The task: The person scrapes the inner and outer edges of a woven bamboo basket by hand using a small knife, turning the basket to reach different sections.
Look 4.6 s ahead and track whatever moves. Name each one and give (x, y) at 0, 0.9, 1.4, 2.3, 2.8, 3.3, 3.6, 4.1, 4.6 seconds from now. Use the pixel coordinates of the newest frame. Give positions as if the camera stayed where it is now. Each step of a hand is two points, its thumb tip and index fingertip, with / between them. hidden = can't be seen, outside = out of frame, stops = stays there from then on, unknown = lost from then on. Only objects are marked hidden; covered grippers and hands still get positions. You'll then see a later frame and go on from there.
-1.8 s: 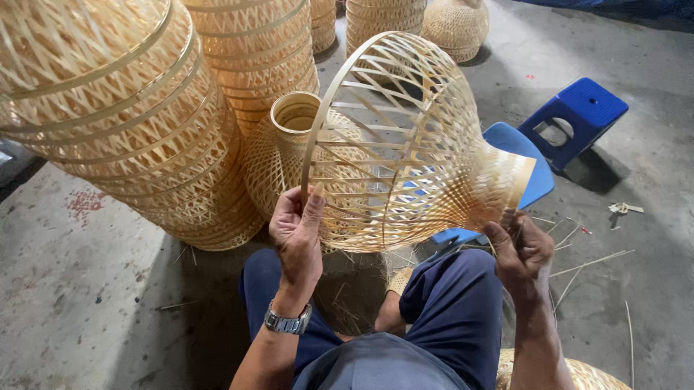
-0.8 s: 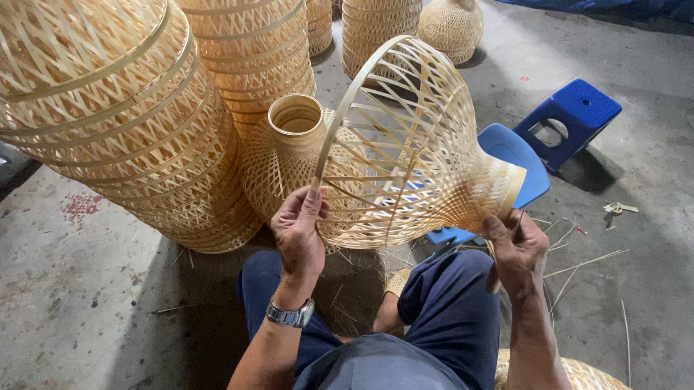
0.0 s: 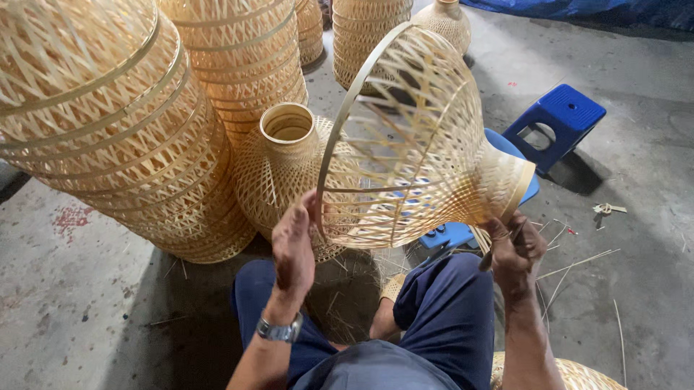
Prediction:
woven bamboo basket: (419, 149) (401, 172) (392, 199) (387, 180) (394, 176) (392, 183) (384, 169) (385, 178) (371, 208)
small knife with wooden handle: (499, 245) (500, 245) (498, 223) (481, 204) (489, 171) (482, 182) (487, 199) (515, 203) (509, 209)
left hand: (299, 211)/(321, 195) (297, 226)/(305, 220) (294, 201)/(308, 195) (289, 219)/(300, 217) (291, 230)/(318, 220) (300, 225)/(316, 215) (305, 230)/(311, 227) (284, 233)/(338, 212) (296, 265)/(341, 241)
right hand: (491, 219)/(491, 212) (480, 223)/(478, 224) (473, 214)/(485, 219) (459, 199)/(467, 190) (460, 175)/(461, 164) (456, 195)/(468, 185) (451, 203)/(466, 197) (480, 187)/(477, 180) (472, 194)/(468, 188)

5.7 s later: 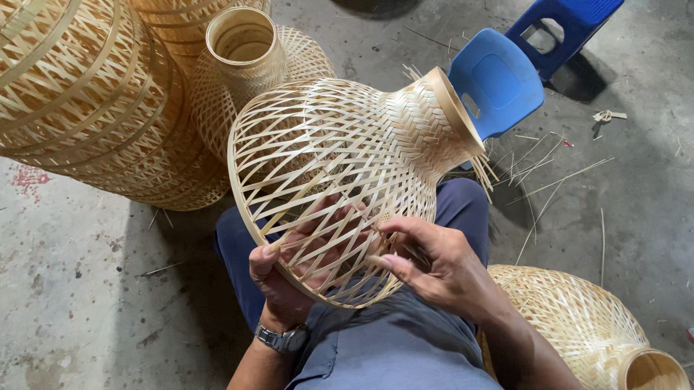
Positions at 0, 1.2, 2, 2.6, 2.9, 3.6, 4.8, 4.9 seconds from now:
woven bamboo basket: (347, 179) (355, 181) (354, 183) (355, 182) (358, 179) (361, 180) stops
small knife with wooden handle: (416, 253) (414, 251) (418, 248) (417, 254) (425, 241) (434, 243) (427, 243) (427, 243)
left hand: (266, 246)/(331, 199) (274, 251)/(338, 206) (280, 255)/(329, 192) (281, 259)/(333, 189) (288, 259)/(339, 196) (294, 265)/(342, 202) (299, 271)/(356, 211) (297, 272)/(355, 211)
right hand: (384, 263)/(382, 228) (382, 259)/(378, 228) (379, 259)/(378, 224) (379, 274)/(372, 228) (385, 252)/(386, 209) (392, 263)/(384, 213) (390, 267)/(379, 219) (392, 269)/(379, 221)

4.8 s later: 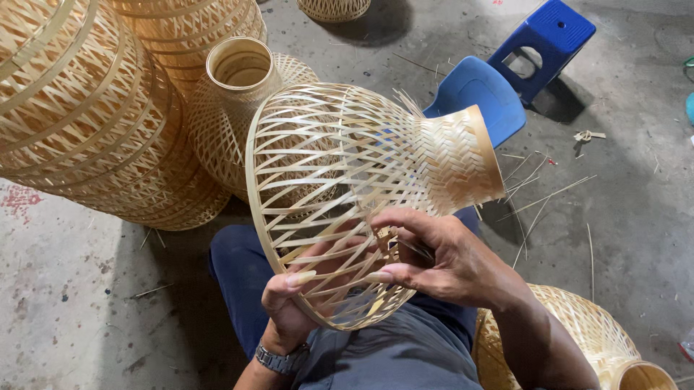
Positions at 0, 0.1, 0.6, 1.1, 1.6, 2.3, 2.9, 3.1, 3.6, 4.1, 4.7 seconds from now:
woven bamboo basket: (360, 191) (360, 191) (365, 192) (351, 195) (346, 197) (352, 191) (361, 191) (363, 191) (351, 191) (346, 192) (338, 197)
small knife with wooden handle: (420, 250) (420, 251) (419, 241) (422, 250) (423, 259) (427, 276) (431, 283) (430, 282) (443, 276) (426, 280) (460, 265)
left hand: (296, 280)/(351, 221) (294, 280)/(350, 221) (298, 281)/(354, 221) (270, 260)/(335, 205) (267, 258)/(331, 211) (287, 278)/(344, 215) (288, 277)/(342, 215) (288, 276)/(344, 216) (271, 262)/(328, 206) (265, 255)/(318, 201) (252, 243)/(282, 204)
right hand: (384, 275)/(373, 228) (386, 276)/(373, 230) (381, 253)/(376, 211) (418, 230)/(418, 187) (386, 277)/(376, 229) (385, 286)/(367, 228) (386, 285)/(367, 217) (384, 294)/(364, 219) (399, 277)/(382, 237) (389, 296)/(373, 243) (425, 239)/(417, 194)

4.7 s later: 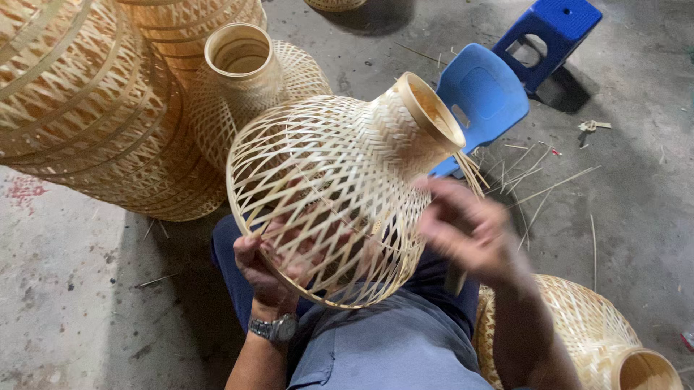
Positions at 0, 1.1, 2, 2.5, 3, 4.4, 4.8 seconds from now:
woven bamboo basket: (338, 192) (352, 194) (377, 145) (376, 172) (361, 192) (374, 167) (369, 182)
small knife with wooden handle: (460, 258) (463, 128) (479, 86) (494, 126) (467, 115) (471, 94) (472, 111)
left hand: (253, 237)/(283, 199) (257, 222)/(308, 185) (285, 201)/(310, 167) (289, 216)/(319, 176) (274, 223)/(326, 181) (274, 211)/(332, 179) (266, 182)/(308, 160)
right hand: (425, 232)/(418, 188) (427, 122)/(434, 123) (444, 65)/(462, 77) (431, 94)/(443, 88) (436, 120)/(439, 115) (442, 99)/(457, 97) (436, 129)/(447, 125)

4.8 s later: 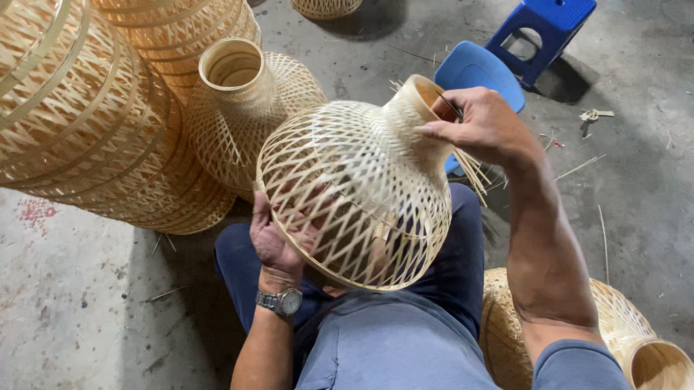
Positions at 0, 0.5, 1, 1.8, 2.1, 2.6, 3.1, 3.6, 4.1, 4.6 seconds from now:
woven bamboo basket: (360, 186) (354, 196) (349, 199) (350, 196) (347, 191) (347, 197) (346, 198) (351, 195) (350, 202) (373, 165)
small knife with wooden handle: (457, 110) (450, 105) (448, 111) (444, 245) (443, 238) (443, 250) (427, 259) (405, 256) (453, 190) (500, 125)
left hand: (259, 192)/(300, 168) (240, 222)/(318, 184) (266, 219)/(316, 187) (266, 222)/(316, 170) (264, 226)/(312, 172) (264, 235)/(313, 181) (270, 244)/(325, 182) (265, 250)/(323, 190) (247, 219)/(290, 178) (261, 207)/(305, 183)
right hand: (422, 130)/(433, 126) (420, 114)/(431, 114) (417, 119)/(431, 120) (393, 249)/(395, 238) (393, 254)/(394, 235) (398, 256)/(395, 241) (398, 257)/(396, 239) (375, 258)/(375, 235) (426, 139)/(450, 96) (421, 112)/(446, 95)

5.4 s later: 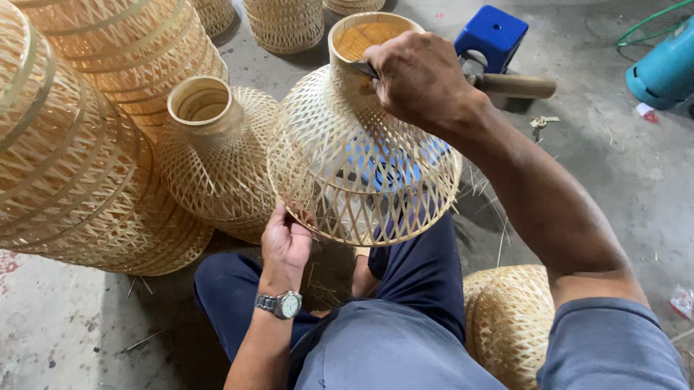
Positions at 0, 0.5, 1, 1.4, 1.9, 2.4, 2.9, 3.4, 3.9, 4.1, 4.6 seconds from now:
woven bamboo basket: (365, 146) (354, 135) (342, 138) (380, 94) (442, 147) (435, 139) (439, 134) (408, 133) (391, 140) (392, 141) (361, 122)
small knife with wooden handle: (461, 79) (451, 108) (471, 176) hidden hidden hidden hidden hidden hidden (511, 222) (451, 270)
left hand: (277, 197)/(287, 191) (273, 200)/(281, 191) (258, 217)/(258, 208) (358, 243)/(355, 221) (276, 231)/(262, 198) (292, 232)/(262, 192) (293, 225)/(267, 186) (271, 180)/(267, 145) (289, 62)/(317, 84) (292, 107)/(313, 109) (296, 168)/(307, 155)
right hand: (377, 78)/(376, 69) (416, 112)/(423, 104) (438, 175)/(450, 168) (456, 152)/(452, 169) (456, 167)/(450, 180) (460, 167)/(454, 177) (461, 170)/(456, 177) (473, 159)/(465, 163) (492, 201)/(495, 198) (498, 215)/(502, 212) (475, 222)/(452, 218)

